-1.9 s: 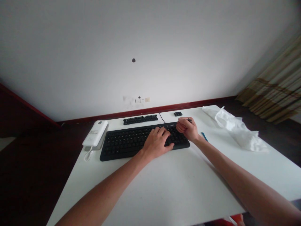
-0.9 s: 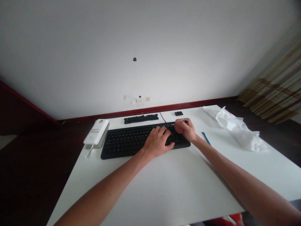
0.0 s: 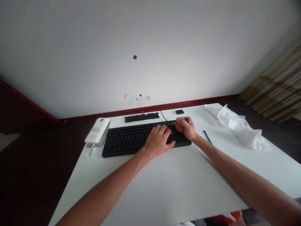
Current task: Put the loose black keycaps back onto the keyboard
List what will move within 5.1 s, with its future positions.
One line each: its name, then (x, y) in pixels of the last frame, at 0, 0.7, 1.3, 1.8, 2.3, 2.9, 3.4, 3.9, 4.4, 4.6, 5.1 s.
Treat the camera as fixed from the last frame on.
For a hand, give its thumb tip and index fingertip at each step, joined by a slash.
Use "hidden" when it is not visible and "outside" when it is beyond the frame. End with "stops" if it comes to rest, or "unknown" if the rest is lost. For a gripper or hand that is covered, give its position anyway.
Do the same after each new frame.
small black-handled tool: (187, 121) (187, 121) (189, 116) (183, 119) (185, 120) (187, 119) (187, 121) (181, 125) stops
black keycap: (178, 114) (178, 114) (178, 114) (179, 115) (180, 115) (181, 118) (176, 123) (171, 129) stops
right hand: (176, 119)/(183, 128) (176, 120)/(184, 127) (187, 116)/(182, 112) (182, 119)/(177, 112) (184, 120)/(179, 116) (184, 120)/(179, 116) (179, 124)/(176, 121) (174, 128)/(172, 129) stops

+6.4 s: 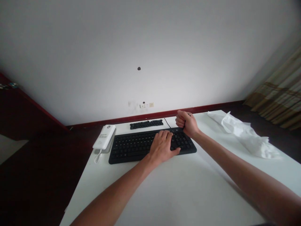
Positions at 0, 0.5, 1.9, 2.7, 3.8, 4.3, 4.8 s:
small black-handled tool: (189, 114) (182, 124) (203, 115) (195, 124) (199, 123) (197, 123) (188, 129)
black keycap: (189, 125) (189, 125) (189, 125) (190, 125) (191, 127) (190, 125) (179, 133)
right hand: (177, 111)/(186, 120) (172, 120)/(179, 129) (193, 116)/(195, 119) (190, 126)/(188, 126) (194, 127)/(191, 125) (192, 126)/(189, 125) (183, 134)/(179, 133)

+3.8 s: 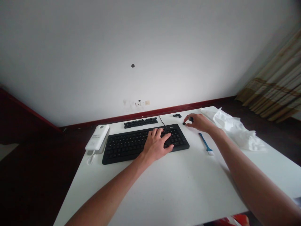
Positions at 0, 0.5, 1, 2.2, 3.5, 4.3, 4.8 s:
small black-handled tool: (191, 119) (190, 120) (181, 126) (179, 129) (177, 122) (175, 123) (189, 116)
black keycap: (184, 124) (183, 122) (172, 131) (172, 132) hidden hidden hidden
right hand: (187, 124)/(184, 122) (185, 123)/(182, 122) (176, 131)/(172, 130) (176, 133)/(171, 131) (167, 120)/(174, 127) (166, 123)/(173, 130) (183, 113)/(186, 119)

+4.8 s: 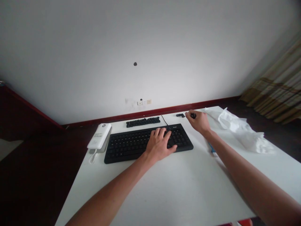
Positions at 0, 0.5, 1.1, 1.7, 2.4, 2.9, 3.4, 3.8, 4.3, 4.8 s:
small black-handled tool: (193, 116) (191, 118) (193, 117) (192, 119) (186, 125) (186, 127) (187, 126) (186, 126) (188, 124) (192, 117)
black keycap: (183, 116) (183, 116) (183, 116) (187, 124) (179, 133) (177, 135) (177, 134) (176, 135) (177, 134) hidden
right hand: (187, 113)/(189, 119) (190, 120)/(185, 115) (191, 119)/(187, 117) (185, 123)/(184, 122) (180, 132)/(179, 131) (182, 133)/(179, 133) (182, 133)/(179, 132) (181, 133)/(178, 132) (181, 132)/(180, 129) (181, 112)/(188, 121)

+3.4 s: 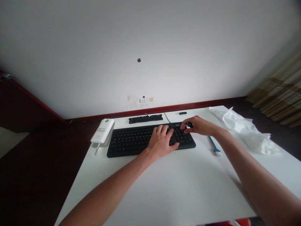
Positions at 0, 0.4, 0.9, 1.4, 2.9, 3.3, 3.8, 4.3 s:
small black-handled tool: (190, 124) (189, 124) (191, 122) (197, 115) (186, 119) (196, 116) (188, 120) (185, 119)
right hand: (184, 131)/(181, 130) (184, 131)/(181, 130) (184, 130)/(183, 127) (185, 109)/(192, 119) (176, 117)/(182, 126) (186, 111)/(189, 120) (187, 120)/(182, 112) (184, 120)/(179, 113)

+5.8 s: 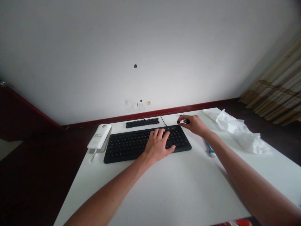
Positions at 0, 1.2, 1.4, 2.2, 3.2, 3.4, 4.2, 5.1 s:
small black-handled tool: (186, 121) (179, 128) (179, 128) (183, 122) (175, 119) (175, 119) (175, 120) (197, 122)
black keycap: (178, 122) (171, 132) (170, 132) hidden hidden hidden hidden hidden
right hand: (180, 123)/(179, 122) (174, 131)/(170, 131) (174, 131)/(170, 131) (173, 123)/(174, 125) (165, 116)/(173, 124) unknown

